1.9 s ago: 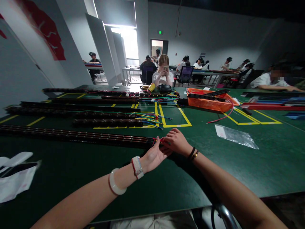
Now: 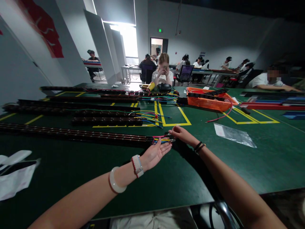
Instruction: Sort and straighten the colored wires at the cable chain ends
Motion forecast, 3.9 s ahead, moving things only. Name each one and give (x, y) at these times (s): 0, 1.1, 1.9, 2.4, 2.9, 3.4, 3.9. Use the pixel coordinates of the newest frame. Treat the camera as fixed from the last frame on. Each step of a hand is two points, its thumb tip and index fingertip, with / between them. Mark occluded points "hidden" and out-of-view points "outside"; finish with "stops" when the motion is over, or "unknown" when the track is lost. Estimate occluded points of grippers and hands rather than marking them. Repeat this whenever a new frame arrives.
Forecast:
left hand: (162, 139)/(168, 139) (162, 139)/(170, 141) (169, 144)/(174, 151) (169, 144)/(174, 151) (166, 139)/(174, 144) (160, 139)/(164, 140) (160, 137)/(168, 139)
right hand: (169, 133)/(171, 135) (169, 137)/(175, 142) (166, 141)/(175, 147) (163, 141)/(163, 134) (163, 140)/(164, 140) (163, 143)/(162, 143) (169, 142)/(171, 142)

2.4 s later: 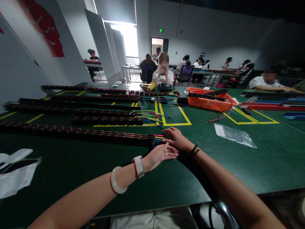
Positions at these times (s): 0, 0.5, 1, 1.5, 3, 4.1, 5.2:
left hand: (169, 143)/(175, 150) (166, 139)/(174, 144) (161, 138)/(165, 140) (160, 137)/(168, 138) (161, 137)/(170, 138) (163, 140)/(171, 141) (170, 145)/(174, 152)
right hand: (163, 140)/(163, 133) (163, 140)/(164, 139) (163, 142)/(162, 142) (169, 142)/(171, 141) (169, 137)/(174, 142) (171, 132)/(176, 138) (169, 137)/(176, 139)

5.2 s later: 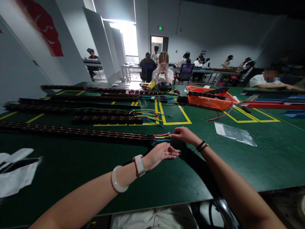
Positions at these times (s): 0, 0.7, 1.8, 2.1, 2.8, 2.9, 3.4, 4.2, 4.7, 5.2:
left hand: (170, 144)/(174, 151) (170, 143)/(175, 146) (161, 135)/(169, 138) (161, 136)/(170, 139) (161, 135)/(171, 140) (160, 135)/(171, 140) (161, 133)/(169, 136) (162, 135)/(170, 138) (162, 135)/(170, 137) (167, 138)/(174, 146)
right hand: (169, 136)/(176, 138) (162, 141)/(164, 138) (170, 140)/(173, 139) (170, 139)/(174, 140) (162, 125)/(164, 129) (161, 125)/(164, 130) (170, 132)/(172, 138) (165, 131)/(168, 134) (171, 134)/(176, 140) (168, 138)/(175, 144)

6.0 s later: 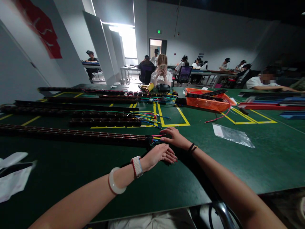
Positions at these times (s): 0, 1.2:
left hand: (170, 144)/(174, 154) (160, 138)/(164, 141)
right hand: (161, 139)/(161, 134) (161, 143)/(161, 143)

